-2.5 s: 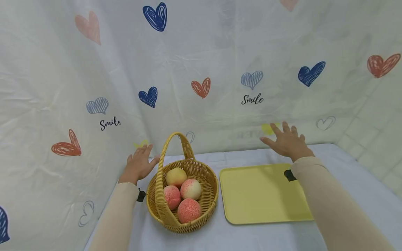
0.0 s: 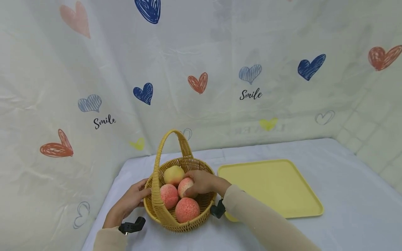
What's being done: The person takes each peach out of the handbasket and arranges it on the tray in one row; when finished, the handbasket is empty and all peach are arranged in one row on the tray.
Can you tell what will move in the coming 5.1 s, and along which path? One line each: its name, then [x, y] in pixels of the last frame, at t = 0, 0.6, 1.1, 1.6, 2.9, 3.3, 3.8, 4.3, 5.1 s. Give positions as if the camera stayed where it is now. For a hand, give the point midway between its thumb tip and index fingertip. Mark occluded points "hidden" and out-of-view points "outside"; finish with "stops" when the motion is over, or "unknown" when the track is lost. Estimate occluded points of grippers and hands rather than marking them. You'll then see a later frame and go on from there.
pink and cream peach: [187, 188] [187, 188] [186, 190] [185, 189] [208, 167] [217, 165] [226, 167] [228, 175] [229, 181]
right hand: [189, 188] [188, 187] [189, 187] [187, 188] [210, 162] [220, 160] [229, 163] [231, 171] [232, 177]

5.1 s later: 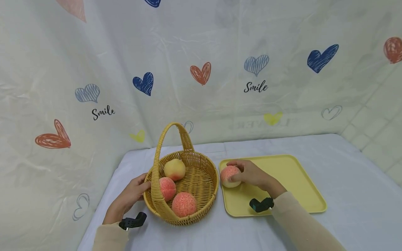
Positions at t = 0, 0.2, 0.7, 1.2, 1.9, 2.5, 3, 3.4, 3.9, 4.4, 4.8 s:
right hand: [234, 173] [234, 172] [233, 172] [234, 173] [234, 173] [235, 174] [234, 174] [234, 173] [234, 164] [210, 166] [191, 187]

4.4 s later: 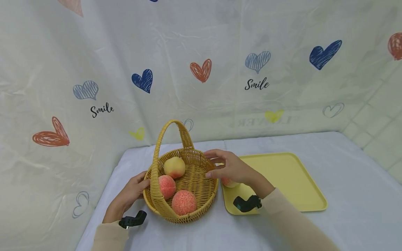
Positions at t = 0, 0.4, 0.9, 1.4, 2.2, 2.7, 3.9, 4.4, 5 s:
large speckled pink peach: [184, 202] [184, 202] [184, 202] [184, 203] [183, 203] [183, 201] [208, 172] [219, 169] [237, 164]
right hand: [210, 165] [190, 186] [186, 197] [184, 201] [183, 204] [183, 202] [210, 169] [222, 165] [240, 160]

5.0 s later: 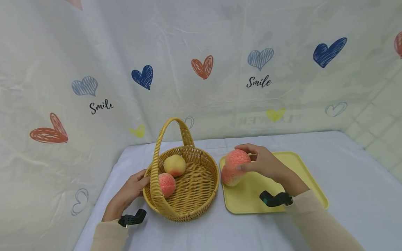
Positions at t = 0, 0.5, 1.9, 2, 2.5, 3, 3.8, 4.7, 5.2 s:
large speckled pink peach: [238, 162] [248, 162] [253, 169] stops
right hand: [242, 159] [252, 159] [256, 165] stops

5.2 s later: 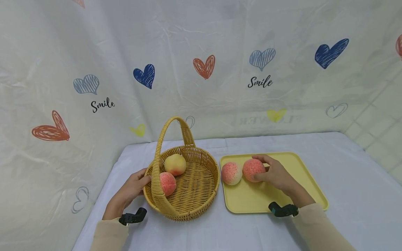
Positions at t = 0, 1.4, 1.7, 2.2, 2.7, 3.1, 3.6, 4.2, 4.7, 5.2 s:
right hand: [258, 167] [256, 166] [256, 166] [257, 166] [256, 167] [257, 166] [256, 154] [224, 137] [190, 148] [180, 156]

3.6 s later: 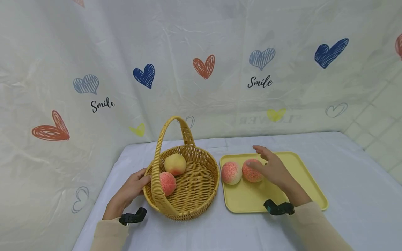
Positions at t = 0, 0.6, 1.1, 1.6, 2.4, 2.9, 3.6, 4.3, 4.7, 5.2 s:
yellow peach with red blush: [175, 165] [175, 165] [175, 165] [175, 164] [173, 166] [174, 165] [180, 168] [185, 167] [188, 167] [189, 167]
right hand: [256, 154] [224, 137] [190, 147] [180, 156] [179, 164] [177, 160] [179, 161] [187, 162] [187, 162] [189, 165]

